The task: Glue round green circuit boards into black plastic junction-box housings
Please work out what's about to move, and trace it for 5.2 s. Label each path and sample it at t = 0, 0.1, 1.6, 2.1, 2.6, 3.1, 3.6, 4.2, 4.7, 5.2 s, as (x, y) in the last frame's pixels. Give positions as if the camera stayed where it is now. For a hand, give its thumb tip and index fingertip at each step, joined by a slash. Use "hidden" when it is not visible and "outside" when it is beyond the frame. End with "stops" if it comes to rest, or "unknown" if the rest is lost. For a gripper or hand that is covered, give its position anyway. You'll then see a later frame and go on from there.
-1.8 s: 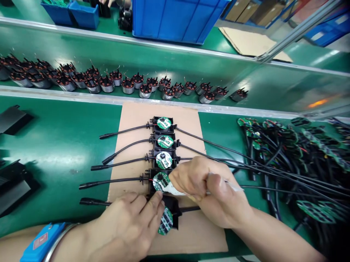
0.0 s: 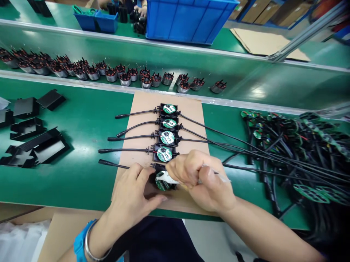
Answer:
white glue tube: (187, 178) (187, 179) (223, 201) (191, 177) (219, 137) (234, 115) stops
round green circuit board with cables: (164, 180) (163, 180) (166, 182) (166, 182) (166, 183) (169, 182) (171, 180) (165, 172) stops
left hand: (158, 193)/(155, 171) (159, 192)/(155, 170) (163, 199)/(162, 182) (217, 184)/(201, 172) (146, 168)/(149, 159) (148, 172)/(149, 172) (153, 175)/(154, 176) (150, 169)/(154, 169) (149, 170)/(156, 174) (150, 170)/(155, 169)
right hand: (209, 170)/(197, 183) (212, 172)/(200, 186) (318, 237)/(261, 221) (215, 214)/(235, 190) unknown

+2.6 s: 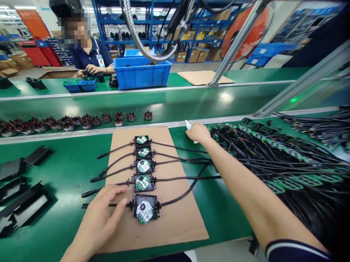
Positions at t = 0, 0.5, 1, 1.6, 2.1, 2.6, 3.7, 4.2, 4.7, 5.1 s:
white glue tube: (184, 155) (195, 133) stops
round green circuit board with cables: (144, 212) (147, 210) (149, 207) (144, 201) stops
left hand: (124, 201)/(127, 191) (127, 205)/(130, 205) (132, 207)/(134, 207) (130, 201)/(134, 201) (128, 202)/(135, 204) (130, 202)/(134, 200) (125, 213)/(138, 198) (137, 217)/(144, 206) (139, 217)/(147, 212) (139, 221)/(154, 203)

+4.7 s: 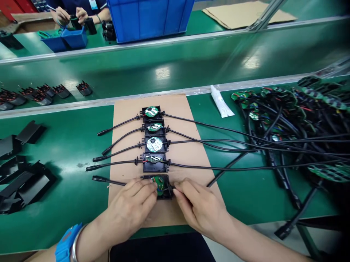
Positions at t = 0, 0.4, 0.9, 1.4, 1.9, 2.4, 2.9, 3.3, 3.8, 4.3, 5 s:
left hand: (150, 201)/(159, 195) (150, 205)/(167, 187) (148, 199)/(168, 187) (149, 203)/(168, 189) (157, 211)/(172, 189) (133, 165)/(136, 164) (142, 163)/(143, 162) (138, 159)/(145, 157) (131, 163)/(138, 166) (134, 179)/(147, 161) (152, 172)/(159, 171)
right hand: (178, 192)/(178, 199) (181, 193)/(177, 198) (179, 187)/(174, 189) (180, 186)/(176, 192) (183, 184)/(176, 192) (183, 170)/(174, 165) (172, 172)/(170, 174) (163, 176)/(156, 161) (166, 176)/(157, 163) (164, 175)/(157, 164) (175, 170)/(173, 177)

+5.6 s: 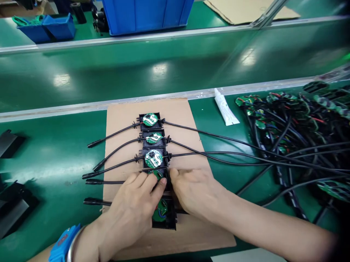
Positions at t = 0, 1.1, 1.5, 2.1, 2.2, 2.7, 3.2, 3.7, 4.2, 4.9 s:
round green circuit board with cables: (154, 159) (159, 152) (156, 157) (154, 156) (155, 156) (154, 156) (155, 155) (155, 156) (154, 155) (152, 156)
left hand: (145, 196)/(165, 180) (131, 162)/(137, 160) (139, 156)/(141, 160) (135, 157)/(142, 154) (134, 160)/(141, 156) (135, 160)/(142, 156) (147, 167)/(158, 165) (146, 168)/(164, 157) (146, 169)/(164, 158) (135, 139)/(138, 138)
right hand: (182, 184)/(177, 184) (188, 162)/(178, 158) (177, 166)/(174, 169) (165, 170)/(157, 158) (164, 171)/(157, 159) (167, 169)/(159, 161) (172, 158)/(172, 166) (177, 159)/(173, 161) (173, 155)/(170, 159) (187, 144)/(181, 148)

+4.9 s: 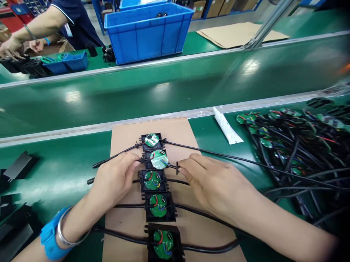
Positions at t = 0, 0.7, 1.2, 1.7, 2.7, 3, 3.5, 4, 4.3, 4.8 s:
round green circuit board with cables: (159, 159) (154, 158) (154, 158) (157, 159) (158, 156) (157, 156) (151, 162) stops
left hand: (136, 162)/(139, 161) (139, 159)/(143, 157) (137, 162)/(141, 164) (149, 167)/(156, 166) (149, 168)/(161, 165) (148, 168)/(164, 158) (136, 156)/(146, 146) (130, 143)/(132, 144) (134, 141)/(138, 141) (137, 143)/(140, 143)
right hand: (188, 169)/(183, 173) (164, 166)/(163, 167) (163, 167)/(163, 170) (176, 165)/(171, 163) (170, 160)/(169, 164) (172, 155)/(170, 160) (172, 149)/(168, 152) (175, 139)/(170, 140) (171, 138)/(170, 142) (162, 147)/(158, 145)

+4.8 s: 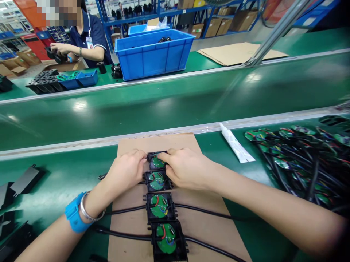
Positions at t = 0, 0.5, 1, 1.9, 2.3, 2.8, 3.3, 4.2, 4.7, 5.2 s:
round green circuit board with cables: (158, 161) (158, 161) (158, 161) (159, 158) (159, 158) (160, 157) (159, 159) (159, 161) (156, 162) (152, 165)
left hand: (142, 159)/(146, 159) (142, 160)/(145, 162) (137, 165)/(146, 157) (152, 168)/(160, 167) (151, 168)/(164, 159) (153, 167)/(162, 165) (152, 168)/(164, 161) (147, 174)/(162, 160) (138, 158)/(146, 146) (137, 168)/(139, 169)
right hand: (169, 164)/(164, 162) (167, 166)/(162, 163) (166, 167)/(162, 166) (172, 160)/(170, 163) (174, 158)/(174, 162) (174, 161)/(170, 163) (171, 157)/(167, 160) (171, 157)/(168, 160) (171, 158)/(164, 158) (152, 174)/(151, 169)

